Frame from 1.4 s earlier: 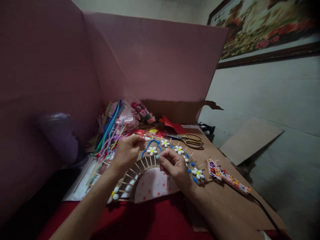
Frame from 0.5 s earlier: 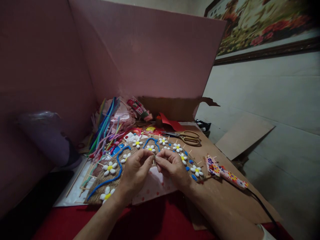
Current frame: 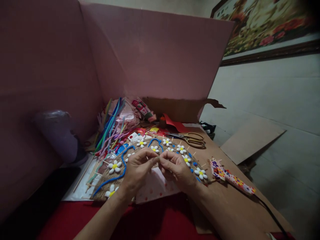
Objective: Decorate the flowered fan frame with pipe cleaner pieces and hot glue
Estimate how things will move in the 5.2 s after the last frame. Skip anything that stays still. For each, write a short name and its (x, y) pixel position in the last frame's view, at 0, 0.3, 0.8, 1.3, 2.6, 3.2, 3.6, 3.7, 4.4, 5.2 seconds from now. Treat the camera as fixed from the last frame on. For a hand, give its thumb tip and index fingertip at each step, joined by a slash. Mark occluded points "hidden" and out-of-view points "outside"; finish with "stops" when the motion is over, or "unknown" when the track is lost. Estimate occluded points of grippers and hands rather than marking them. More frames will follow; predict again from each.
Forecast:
left hand: (158, 157)/(158, 160) (153, 159)/(156, 166) (156, 157)/(156, 162) (158, 159)/(158, 160) (152, 160)/(156, 165) (157, 158)/(156, 162) (153, 160)/(156, 164) (156, 159)/(158, 164) (156, 159)/(158, 165) (153, 161)/(156, 166)
right hand: (161, 158)/(162, 163) (158, 158)/(162, 165) (159, 159)/(160, 164) (161, 160)/(163, 164) (157, 161)/(161, 166) (160, 161)/(161, 165) (157, 164)/(161, 166) stops

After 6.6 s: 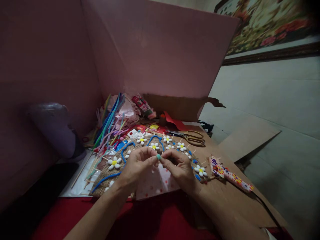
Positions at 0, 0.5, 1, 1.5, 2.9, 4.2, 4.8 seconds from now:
right hand: (161, 158)/(161, 162) (162, 163)/(163, 167) (161, 159)/(159, 163) (161, 162)/(161, 167) (159, 166)/(159, 171) (160, 159)/(158, 164) (161, 160)/(161, 166)

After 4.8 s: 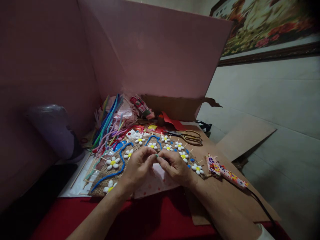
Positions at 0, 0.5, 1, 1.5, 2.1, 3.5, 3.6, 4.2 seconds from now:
left hand: (157, 155)/(157, 157) (155, 159)/(159, 161) (156, 152)/(155, 156) (156, 160)/(158, 164) (158, 155)/(154, 158) stops

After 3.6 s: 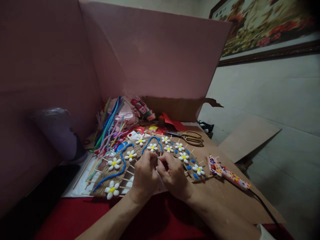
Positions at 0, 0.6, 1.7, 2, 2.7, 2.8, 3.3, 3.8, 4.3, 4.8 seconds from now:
left hand: (154, 159)/(157, 159) (154, 155)/(156, 158) (158, 153)/(156, 159) (159, 154)/(158, 160) stops
right hand: (160, 162)/(158, 165) (160, 158)/(157, 161) (160, 155)/(160, 155) (160, 156)/(163, 156) (160, 156)/(160, 158) (160, 156)/(160, 158) (160, 154)/(161, 155) (160, 155)/(162, 156) (160, 154)/(163, 156) (160, 155)/(163, 158)

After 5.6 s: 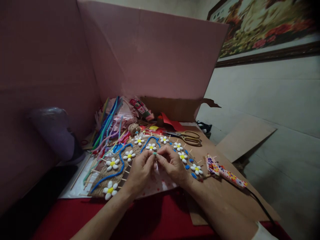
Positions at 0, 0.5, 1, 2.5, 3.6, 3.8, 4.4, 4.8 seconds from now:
left hand: (158, 155)/(157, 163) (160, 154)/(160, 161) (161, 155)/(157, 163) (151, 155)/(152, 162) (154, 161)/(155, 170) (154, 159)/(156, 167) (157, 153)/(155, 165) (156, 154)/(154, 165)
right hand: (157, 156)/(158, 158) (158, 154)/(161, 157) (158, 154)/(160, 158) (158, 157)/(153, 158) (159, 162)/(157, 167) (159, 160)/(157, 164) (158, 157)/(156, 160) (158, 158)/(155, 160)

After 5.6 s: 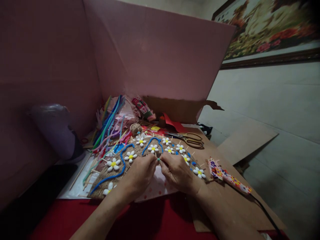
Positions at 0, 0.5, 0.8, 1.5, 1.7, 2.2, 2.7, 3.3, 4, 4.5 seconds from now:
left hand: (156, 161)/(154, 170) (156, 164)/(155, 172) (159, 162)/(157, 172) (161, 155)/(161, 155) (160, 154)/(159, 155) (159, 158)/(159, 163) (159, 159)/(157, 162) (159, 157)/(158, 159) (160, 157)/(157, 159) (162, 157)/(156, 161)
right hand: (161, 162)/(162, 168) (161, 164)/(160, 170) (162, 163)/(162, 169) (164, 153)/(163, 165) (163, 156)/(163, 155) (161, 161)/(159, 159) (161, 161)/(158, 160) (166, 156)/(163, 153) (226, 165)/(221, 159) (229, 180)/(216, 166)

